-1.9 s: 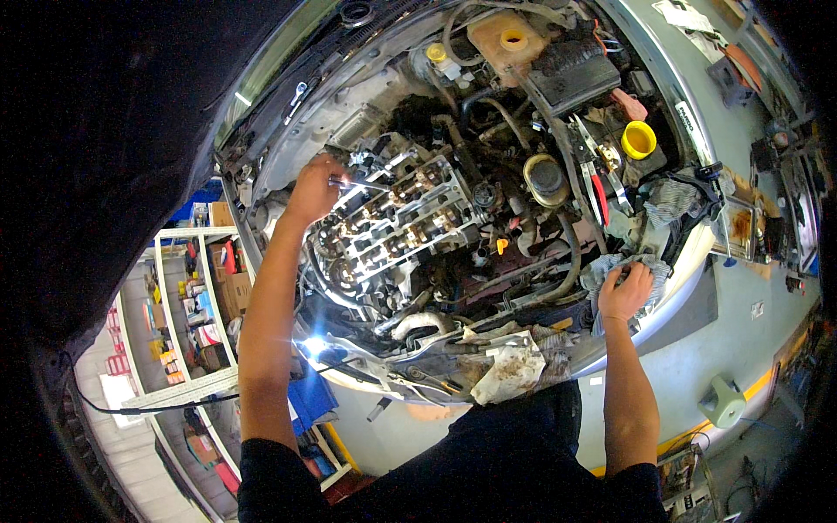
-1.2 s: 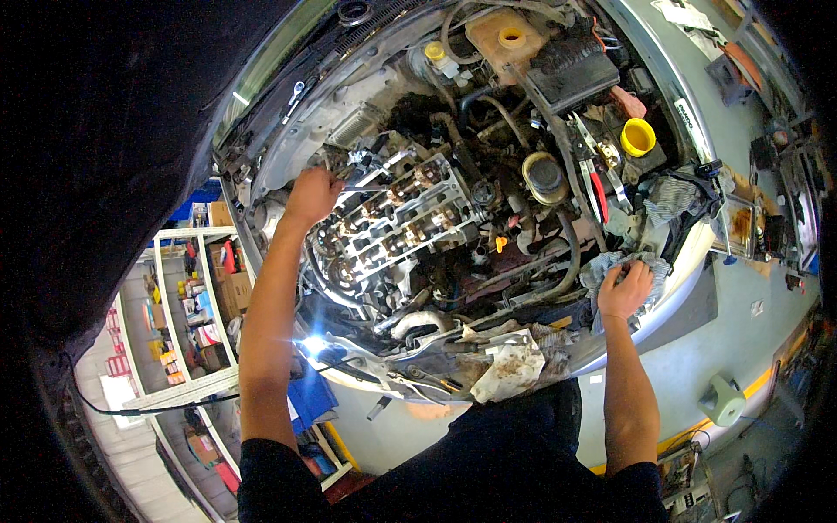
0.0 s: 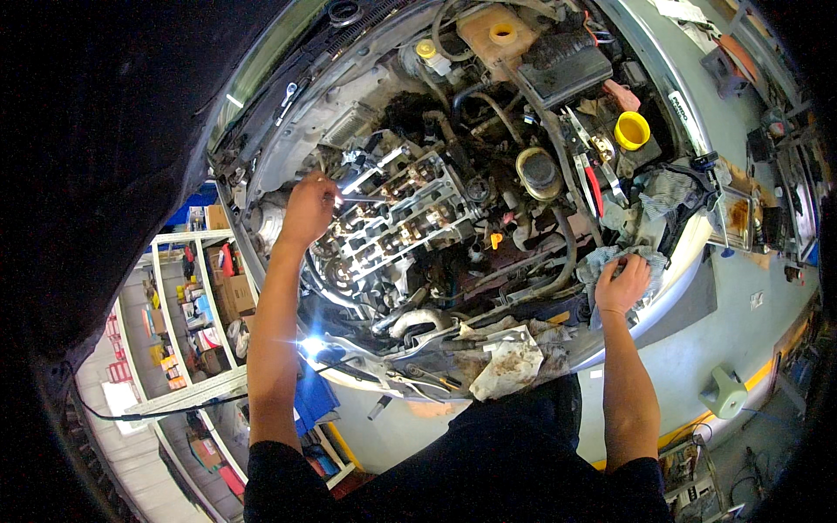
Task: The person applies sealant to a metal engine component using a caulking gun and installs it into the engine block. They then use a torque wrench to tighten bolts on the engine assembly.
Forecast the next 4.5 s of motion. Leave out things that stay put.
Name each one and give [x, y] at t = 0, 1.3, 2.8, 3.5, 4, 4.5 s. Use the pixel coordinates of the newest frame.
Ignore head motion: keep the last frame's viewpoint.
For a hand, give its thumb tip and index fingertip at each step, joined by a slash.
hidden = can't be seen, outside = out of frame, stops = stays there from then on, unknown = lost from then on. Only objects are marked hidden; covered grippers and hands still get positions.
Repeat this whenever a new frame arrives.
chrome T-handle socket wrench: [354, 199] [353, 199] [375, 184] [380, 180] [382, 178] [390, 174]
left hand: [340, 196]/[331, 196] [341, 196]/[335, 198] [359, 187]/[352, 190] [370, 170]/[358, 177] [369, 177]/[364, 173] [376, 172]/[369, 162]

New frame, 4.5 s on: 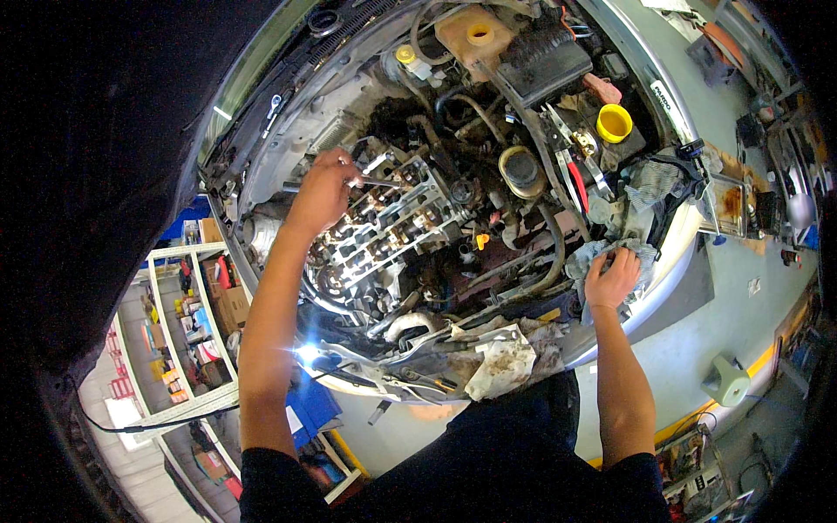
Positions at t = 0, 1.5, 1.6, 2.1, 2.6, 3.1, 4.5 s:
chrome T-handle socket wrench: [373, 182] [365, 189] [366, 189] [367, 190] [370, 185] [358, 173] [361, 171]
left hand: [358, 180]/[351, 170] [348, 184]/[337, 190] [350, 185]/[340, 190] [346, 189]/[330, 192] [355, 187]/[335, 192] [340, 171]/[324, 176] [331, 173]/[325, 170]

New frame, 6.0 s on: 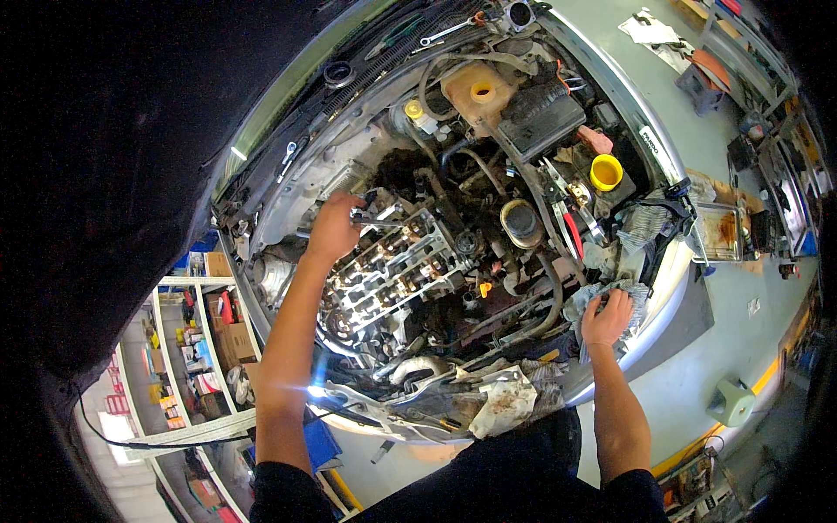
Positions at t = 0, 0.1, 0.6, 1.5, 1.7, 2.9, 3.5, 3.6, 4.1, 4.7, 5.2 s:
chrome T-handle socket wrench: [371, 222] [371, 224] [373, 223] [313, 278] [310, 295] [315, 289] stops
left hand: [358, 217]/[361, 214] [350, 227]/[349, 225] [361, 215]/[350, 220] [297, 282]/[290, 282] [295, 299]/[291, 300] [294, 281]/[287, 283] [291, 293]/[289, 293] [299, 291]/[295, 292] [297, 291]/[293, 291] [294, 292]/[291, 286] [299, 292]/[296, 284]

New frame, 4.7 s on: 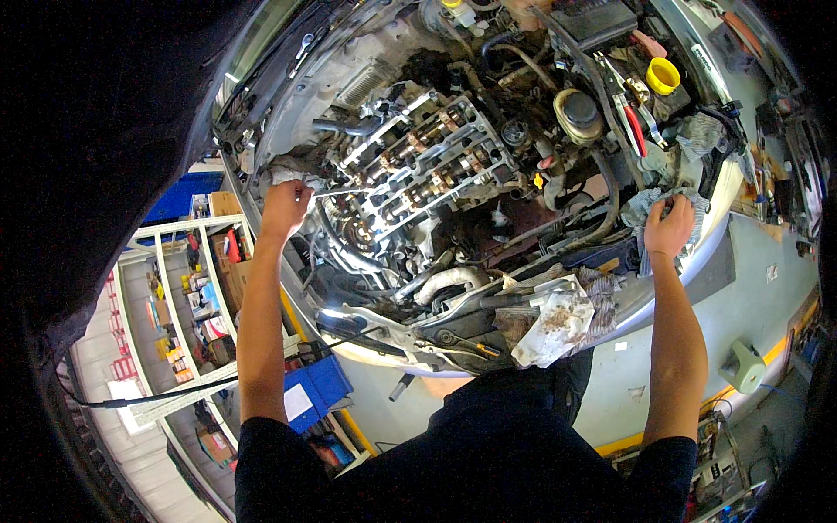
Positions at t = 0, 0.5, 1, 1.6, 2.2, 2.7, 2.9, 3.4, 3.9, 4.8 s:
chrome T-handle socket wrench: [333, 192] [333, 189] [332, 188] [331, 192] [317, 183] [322, 179] [320, 171] [325, 172] [318, 180] [319, 180]
left hand: [308, 195]/[303, 189] [313, 192]/[310, 184] [312, 184]/[308, 185] [311, 192]/[304, 194] [299, 176]/[287, 185] [301, 176]/[293, 174] [304, 166]/[297, 163] [304, 166]/[295, 161] [299, 170]/[290, 180] [303, 173]/[293, 190]

